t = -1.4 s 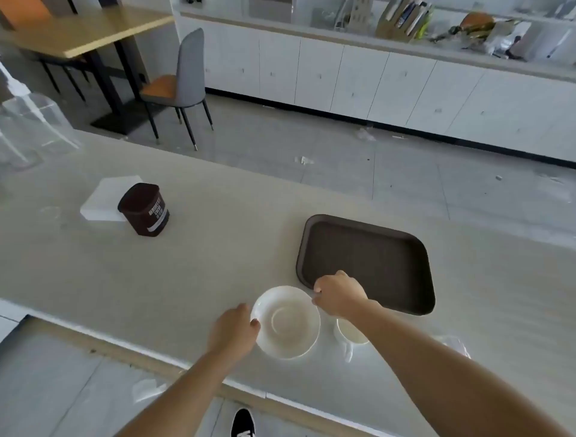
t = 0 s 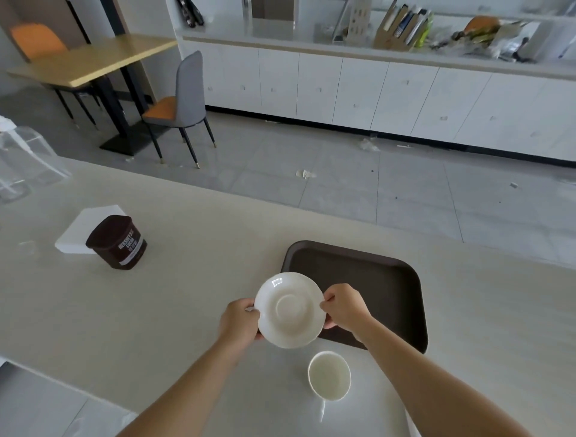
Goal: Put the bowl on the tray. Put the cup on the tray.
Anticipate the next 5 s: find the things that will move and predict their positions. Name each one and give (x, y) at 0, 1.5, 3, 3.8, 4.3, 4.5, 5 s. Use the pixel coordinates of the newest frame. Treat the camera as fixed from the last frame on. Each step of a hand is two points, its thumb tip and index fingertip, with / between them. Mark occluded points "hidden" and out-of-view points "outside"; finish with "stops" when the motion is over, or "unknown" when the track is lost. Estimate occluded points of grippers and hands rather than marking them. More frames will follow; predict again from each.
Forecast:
white shallow bowl: (290, 310) (309, 284) stops
white cup with handle: (328, 377) (328, 377) (329, 370) (363, 302) stops
left hand: (253, 317)/(269, 309) (280, 286)/(279, 292) (266, 318)/(260, 297) stops
right hand: (329, 304)/(324, 308) (342, 285)/(342, 280) (341, 401)/(338, 406) (381, 319)/(376, 322) (379, 328)/(389, 319) (386, 334)/(395, 323) (459, 410)/(473, 406)

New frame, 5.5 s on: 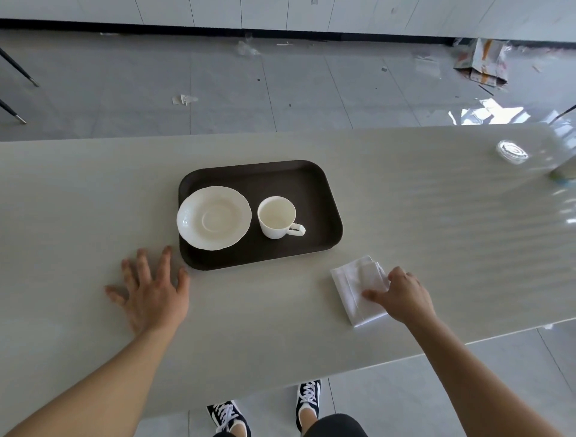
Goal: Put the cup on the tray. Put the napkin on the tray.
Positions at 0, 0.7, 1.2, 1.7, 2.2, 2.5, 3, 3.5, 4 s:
white shallow bowl: (214, 218) (214, 218) (214, 218) (214, 218) (214, 218) (214, 218) (215, 217) (217, 215) (215, 200)
folded white napkin: (364, 290) (363, 278) (358, 204) (329, 212) (317, 212) stops
right hand: (364, 290)/(390, 282) (369, 275)/(379, 275) (365, 201)/(376, 200) (343, 220)/(351, 206) (316, 179)/(313, 173) (259, 168)/(258, 168) (238, 191)/(250, 198) (242, 195)/(243, 194) (243, 184)/(241, 183)

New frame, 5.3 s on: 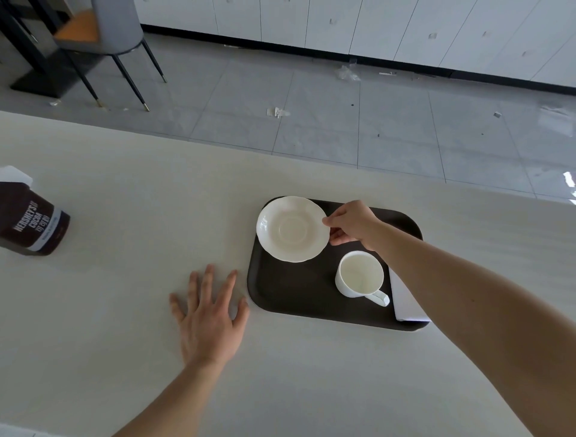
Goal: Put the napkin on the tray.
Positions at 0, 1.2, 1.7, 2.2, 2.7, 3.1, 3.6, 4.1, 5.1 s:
white cup with handle: (360, 274) (358, 274) (362, 273) (361, 258) (358, 235) stops
right hand: (324, 224)/(328, 225) (382, 291)/(378, 296) (377, 294)/(379, 303) (359, 284)/(363, 296) (354, 258)/(358, 266) (353, 254)/(354, 261) (352, 257)/(360, 258) (352, 256)/(359, 256) (439, 292)/(460, 279)

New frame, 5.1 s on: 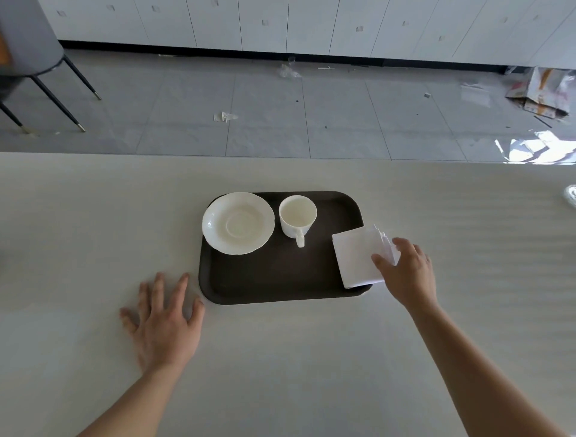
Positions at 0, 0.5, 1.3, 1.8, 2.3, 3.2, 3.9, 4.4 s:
folded white napkin: (365, 257) (363, 256) (343, 238) (336, 232) (335, 232) (333, 219) stops
left hand: (196, 301)/(181, 278) (197, 301)/(182, 278) (196, 302)/(183, 279) (197, 301)/(182, 279) (197, 301)/(183, 279) (196, 303)/(182, 280) (300, 301)/(303, 280) (347, 263)/(332, 236)
right hand: (377, 256)/(394, 242) (378, 257)/(380, 252) (366, 245)/(367, 240) (356, 241)/(362, 233) (333, 252)/(333, 239) (331, 243)/(335, 226) (356, 225)/(352, 204) (352, 225)/(349, 199)

